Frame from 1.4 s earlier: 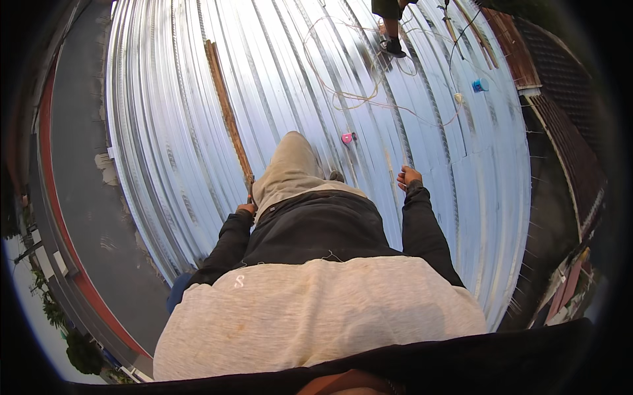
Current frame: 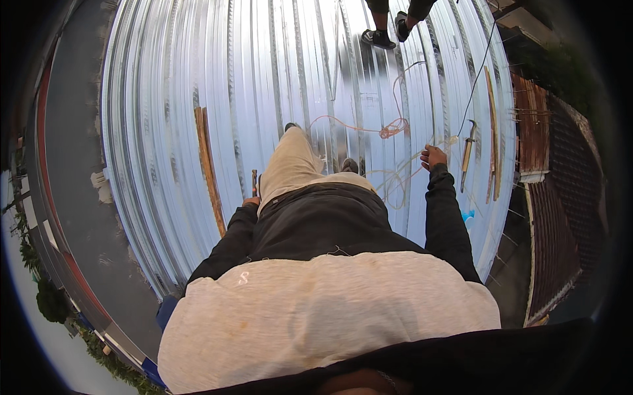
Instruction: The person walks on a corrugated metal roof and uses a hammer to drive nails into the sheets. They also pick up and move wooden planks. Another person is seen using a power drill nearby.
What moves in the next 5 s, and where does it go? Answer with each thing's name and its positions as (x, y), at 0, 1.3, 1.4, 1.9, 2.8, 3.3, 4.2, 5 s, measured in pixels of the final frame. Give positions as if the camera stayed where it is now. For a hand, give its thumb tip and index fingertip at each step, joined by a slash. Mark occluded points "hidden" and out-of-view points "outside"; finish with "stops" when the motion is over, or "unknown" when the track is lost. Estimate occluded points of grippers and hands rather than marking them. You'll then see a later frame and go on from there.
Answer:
long-handled metal pliers: (254, 186) (204, 53) (201, 55) (222, 50) (201, 0) outside outside outside
left hand: (260, 199)/(255, 201) (207, 62)/(207, 67) (207, 64)/(208, 69) (219, 59)/(219, 64) (197, 5)/(195, 9) outside outside outside
right hand: (426, 145)/(424, 147) outside outside outside outside outside outside outside

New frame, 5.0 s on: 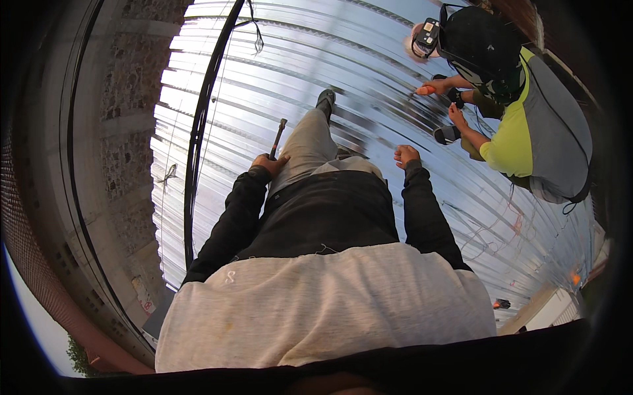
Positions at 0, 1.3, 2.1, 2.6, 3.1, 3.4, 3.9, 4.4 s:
long-handled metal pliers: (277, 141) (388, 86) (411, 87) (429, 122) (417, 106) stops
left hand: (288, 156)/(271, 164) (383, 107)/(382, 104) (382, 78)/(380, 74) (377, 90)/(379, 88) (368, 86)/(368, 83) stops
right hand: (398, 146)/(397, 147) (379, 83)/(373, 88) (414, 97)/(410, 88) (449, 127)/(448, 124) (421, 102)/(423, 107) (411, 108)/(412, 116) stops

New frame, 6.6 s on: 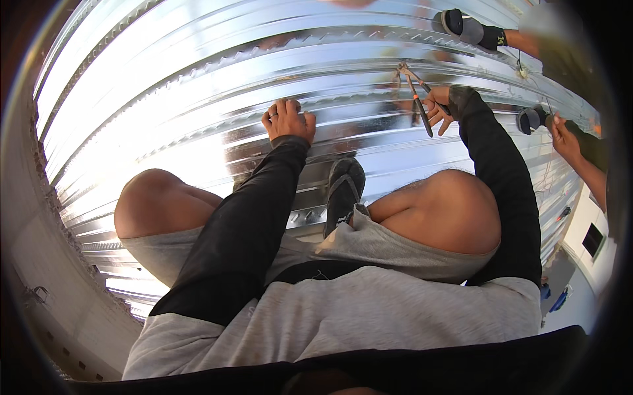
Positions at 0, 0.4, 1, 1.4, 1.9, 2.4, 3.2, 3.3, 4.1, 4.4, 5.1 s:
long-handled metal pliers: (417, 94) (419, 94) (390, 99) (334, 104) (316, 96) (397, 132) (419, 333) (436, 307) (528, 247) (538, 211) (499, 105)
left hand: (306, 114)/(297, 107) (306, 114)/(297, 107) (307, 116)/(296, 109) (293, 115)/(284, 105) (261, 103)/(252, 108) (241, 25)/(226, 45) (181, 215)/(178, 211) (244, 139)/(235, 150) unknown
right hand: (432, 108)/(425, 111) (433, 105)/(426, 102) (422, 112)/(395, 105) (340, 141)/(331, 133) (307, 122)/(300, 120) (386, 157)/(383, 155) (411, 342)/(407, 342) (426, 324)/(423, 325) (530, 261)/(525, 260) (542, 226)/(536, 232) (501, 103)/(498, 112)

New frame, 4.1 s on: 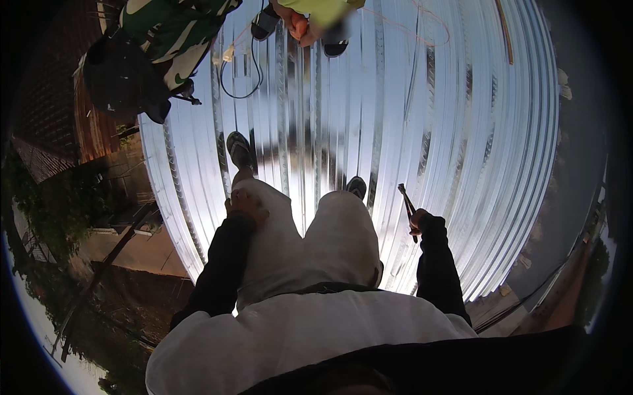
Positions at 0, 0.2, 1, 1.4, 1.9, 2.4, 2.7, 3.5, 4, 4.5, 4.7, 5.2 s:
long-handled metal pliers: (409, 208) (396, 184) (324, 103) (316, 100) (318, 101) (316, 102) (314, 101) stops
left hand: (262, 211)/(256, 206) (246, 209)/(241, 206) (247, 180)/(245, 182) (242, 178)/(241, 181) (238, 170)/(238, 172) (240, 173)/(238, 175) (248, 166)/(244, 168) (251, 168)/(246, 168) (251, 168)/(245, 169) (255, 167)/(248, 168) stops
right hand: (411, 222)/(410, 221) (399, 203)/(402, 202) (322, 102)/(330, 101) (313, 101)/(322, 97) (325, 101)/(328, 101) (320, 103)/(325, 105) stops

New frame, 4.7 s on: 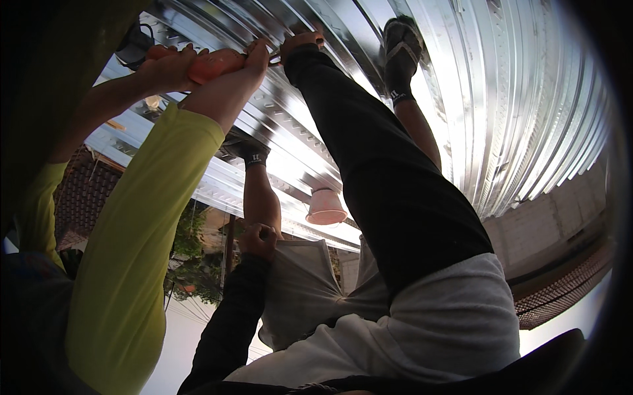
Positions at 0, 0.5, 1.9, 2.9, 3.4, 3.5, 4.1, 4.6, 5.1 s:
long-handled metal pliers: (277, 58) (277, 53) (268, 56) (262, 62) (283, 104) (287, 113) (308, 157) (330, 73) (479, 120)
left hand: (272, 229)/(268, 232) (274, 228)/(269, 230) (273, 223)/(268, 226) (274, 224)/(268, 226) (272, 217)/(269, 219) (271, 217)/(269, 219) (269, 207)/(267, 207) (258, 187)/(256, 186) (275, 228)/(280, 227)
right hand: (290, 52)/(301, 50) (290, 51)/(299, 51) (283, 48)/(291, 49) (283, 52)/(288, 49) (279, 80)/(282, 72) (280, 85)/(283, 77) (329, 142)/(330, 138) (334, 92)/(336, 94) (477, 120)/(474, 123)

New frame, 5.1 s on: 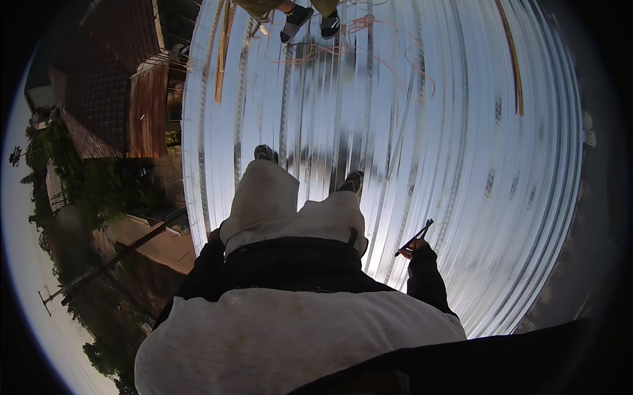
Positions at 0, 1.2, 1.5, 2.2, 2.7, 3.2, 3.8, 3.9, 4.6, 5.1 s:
long-handled metal pliers: (414, 238) (404, 136) (417, 130) (403, 75) (398, 51) (421, 21) (419, 37) (417, 45) (367, 47) (373, 67)
left hand: (226, 235)/(228, 238) (240, 125)/(245, 127) (264, 113)/(264, 116) (271, 47)/(272, 51) (233, 39)/(233, 42) (237, 66)/(239, 67) (268, 48)/(267, 52) (268, 40)/(267, 45) (259, 68)/(258, 78) (253, 60)/(245, 72)
right hand: (413, 238)/(410, 239) (394, 156)/(393, 151) (413, 142)/(413, 140) (403, 92)/(402, 89) (393, 61)/(394, 59) (416, 28)/(413, 27) (419, 46)/(416, 44) (418, 57)/(416, 55) (373, 58)/(371, 60) (374, 75)/(372, 76)

